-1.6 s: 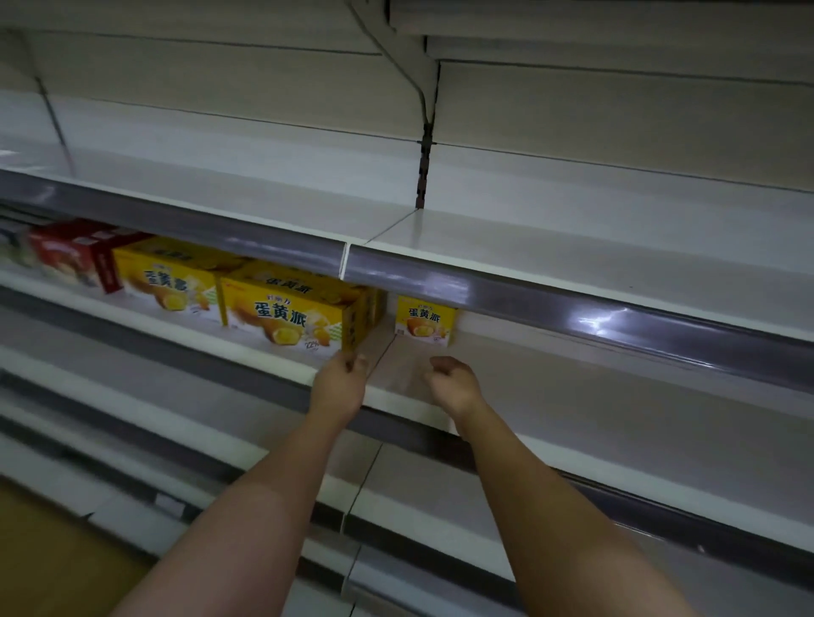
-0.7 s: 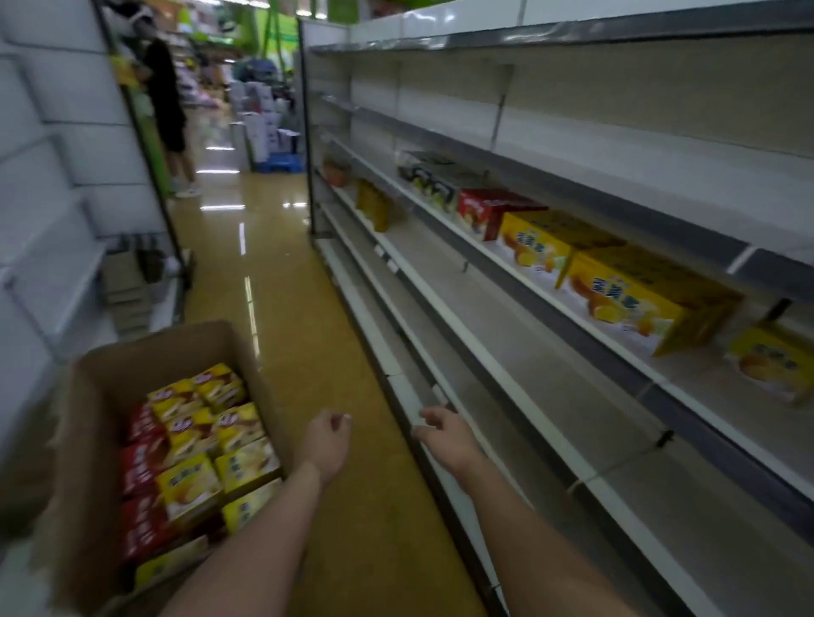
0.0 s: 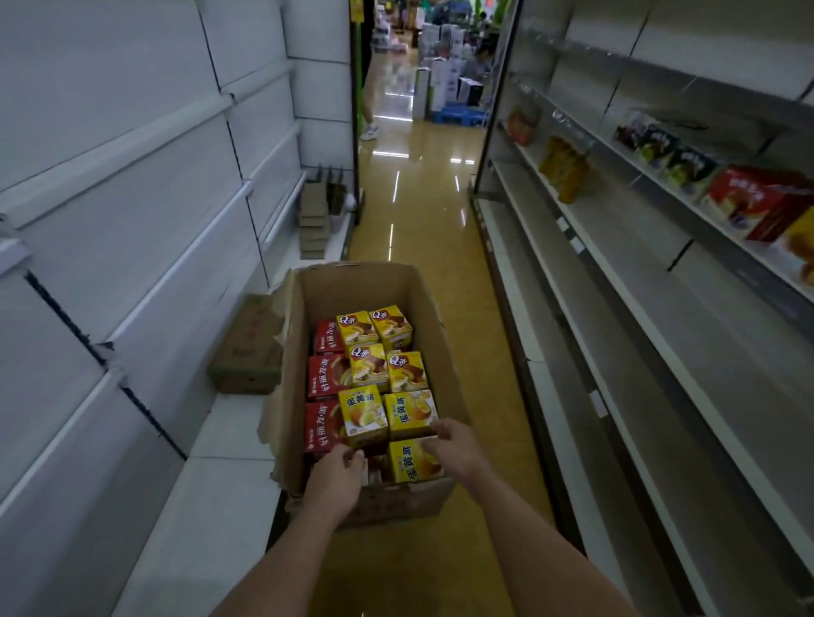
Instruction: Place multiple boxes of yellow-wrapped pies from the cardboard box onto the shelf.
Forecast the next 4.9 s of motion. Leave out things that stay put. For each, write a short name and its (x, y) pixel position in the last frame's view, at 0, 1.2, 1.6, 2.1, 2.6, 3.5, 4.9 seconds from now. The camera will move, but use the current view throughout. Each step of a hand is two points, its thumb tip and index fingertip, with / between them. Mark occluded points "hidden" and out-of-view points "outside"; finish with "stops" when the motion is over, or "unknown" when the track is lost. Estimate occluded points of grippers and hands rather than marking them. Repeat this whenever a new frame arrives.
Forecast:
small yellow egg-yolk pie box: (415, 459) (404, 455) (405, 452) (391, 416) (384, 332) (474, 329) outside
left hand: (358, 446)/(354, 447) (395, 445)/(386, 454) (393, 441)/(391, 447) (379, 382)/(362, 398) (357, 321)/(382, 339) (479, 321)/(459, 310) outside
right hand: (421, 440)/(428, 425) (411, 444)/(442, 428) (414, 443)/(434, 433) (378, 419)/(405, 385) (399, 331)/(385, 354) (495, 345)/(501, 329) outside

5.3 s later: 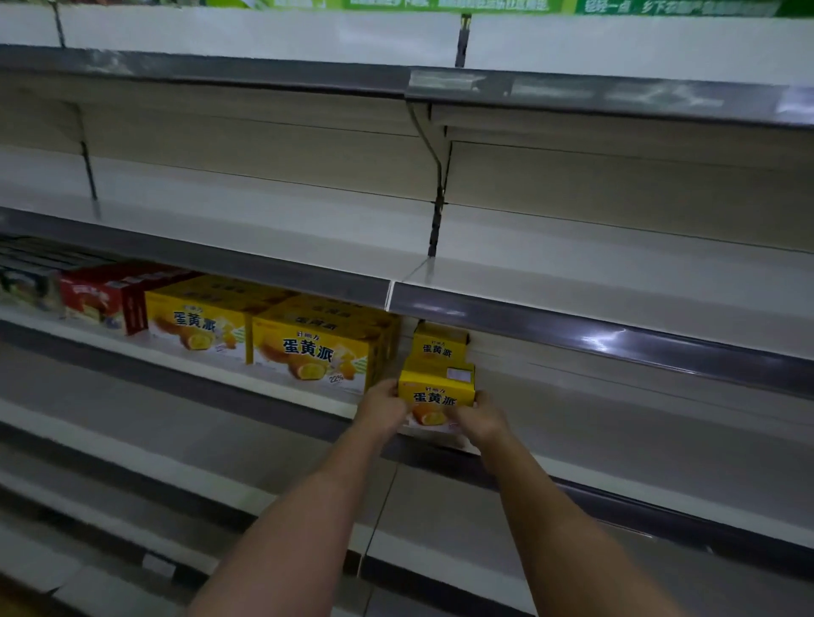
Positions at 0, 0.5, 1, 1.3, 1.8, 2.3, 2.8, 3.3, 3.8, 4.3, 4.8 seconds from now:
small yellow egg-yolk pie box: (436, 394) (426, 370) (428, 357) (431, 365) stops
left hand: (409, 403)/(415, 392) (399, 387)/(411, 373) (422, 373)/(413, 360) (416, 375)/(421, 365) (411, 388)/(409, 384) (342, 440)/(331, 430) outside unknown
right hand: (437, 410)/(444, 402) (433, 390)/(435, 383) (428, 383)/(434, 372) (442, 375)/(465, 371) (465, 392)/(465, 397) (414, 426)/(410, 419) (249, 589)/(251, 561) outside unknown

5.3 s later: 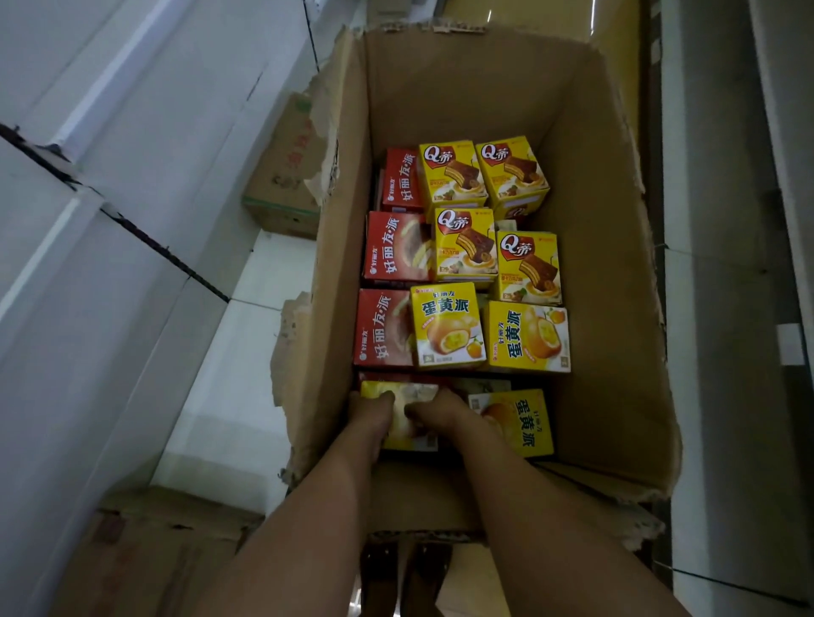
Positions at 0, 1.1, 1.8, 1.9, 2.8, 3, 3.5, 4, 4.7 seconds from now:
small yellow egg-yolk pie box: (399, 413) (490, 297) (718, 258) (793, 269) hidden hidden hidden hidden hidden
left hand: (387, 395)/(371, 393) (505, 274)/(435, 279) (554, 73)/(522, 161) (552, 92)/(533, 160) unknown
right hand: (408, 411)/(412, 403) (529, 265)/(550, 281) (580, 235)/(720, 208) (706, 217)/(739, 220) unknown

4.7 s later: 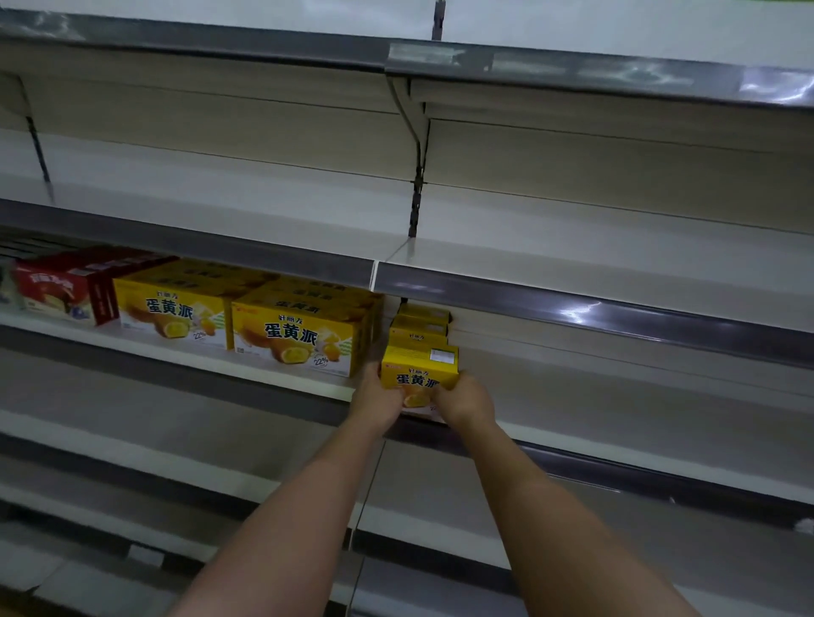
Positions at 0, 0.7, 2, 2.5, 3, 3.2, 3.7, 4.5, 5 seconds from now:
small yellow egg-yolk pie box: (420, 377) (410, 357) stops
left hand: (405, 388)/(391, 366) (406, 375)/(399, 355) (340, 413)/(328, 400) outside unknown
right hand: (440, 387)/(444, 385) (427, 355)/(433, 365) (422, 371)/(412, 383) (250, 533)/(254, 564) outside unknown

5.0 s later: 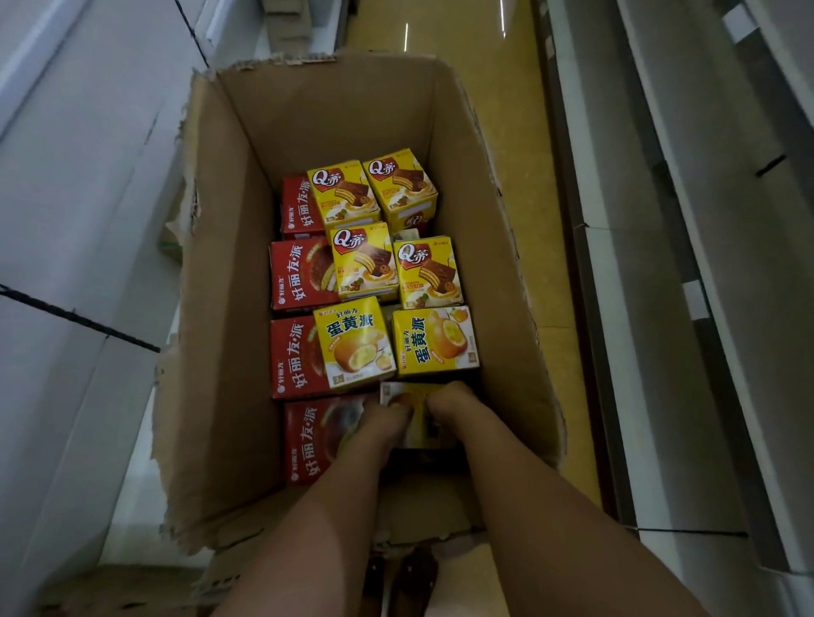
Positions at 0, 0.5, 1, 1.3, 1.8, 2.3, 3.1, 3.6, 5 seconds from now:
small yellow egg-yolk pie box: (418, 413) (420, 422) (439, 369) (485, 334) (766, 394) outside hidden hidden hidden
left hand: (411, 398)/(386, 405) (409, 420)/(375, 417) (421, 346)/(361, 343) (454, 288)/(383, 271) (647, 259)/(626, 314) outside unknown
right hand: (430, 403)/(435, 404) (430, 400)/(457, 381) (445, 322)/(470, 329) (568, 281)/(515, 315) outside unknown

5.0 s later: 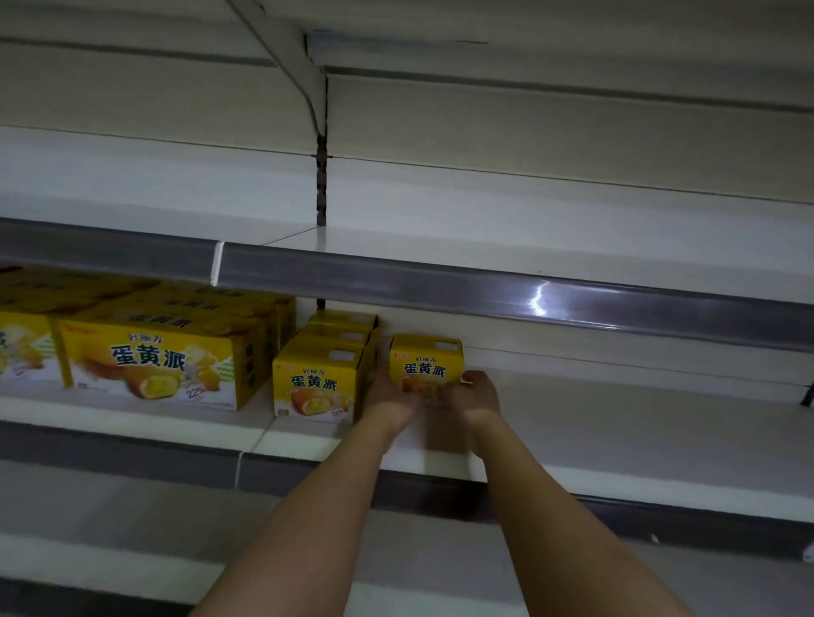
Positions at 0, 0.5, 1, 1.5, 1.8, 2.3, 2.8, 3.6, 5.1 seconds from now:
small yellow egg-yolk pie box: (425, 368) (423, 349) (423, 346) (428, 357) (428, 357) (428, 357) (428, 357) hidden hidden
left hand: (438, 393)/(406, 361) (435, 372)/(413, 342) (430, 372)/(420, 346) (433, 381)/(416, 359) (403, 395)/(392, 399) (163, 575)/(171, 581) unknown
right hand: (447, 392)/(451, 380) (424, 377)/(426, 363) (418, 371)/(418, 355) (453, 386)/(464, 374) (444, 409)/(446, 394) (343, 532)/(337, 492) unknown

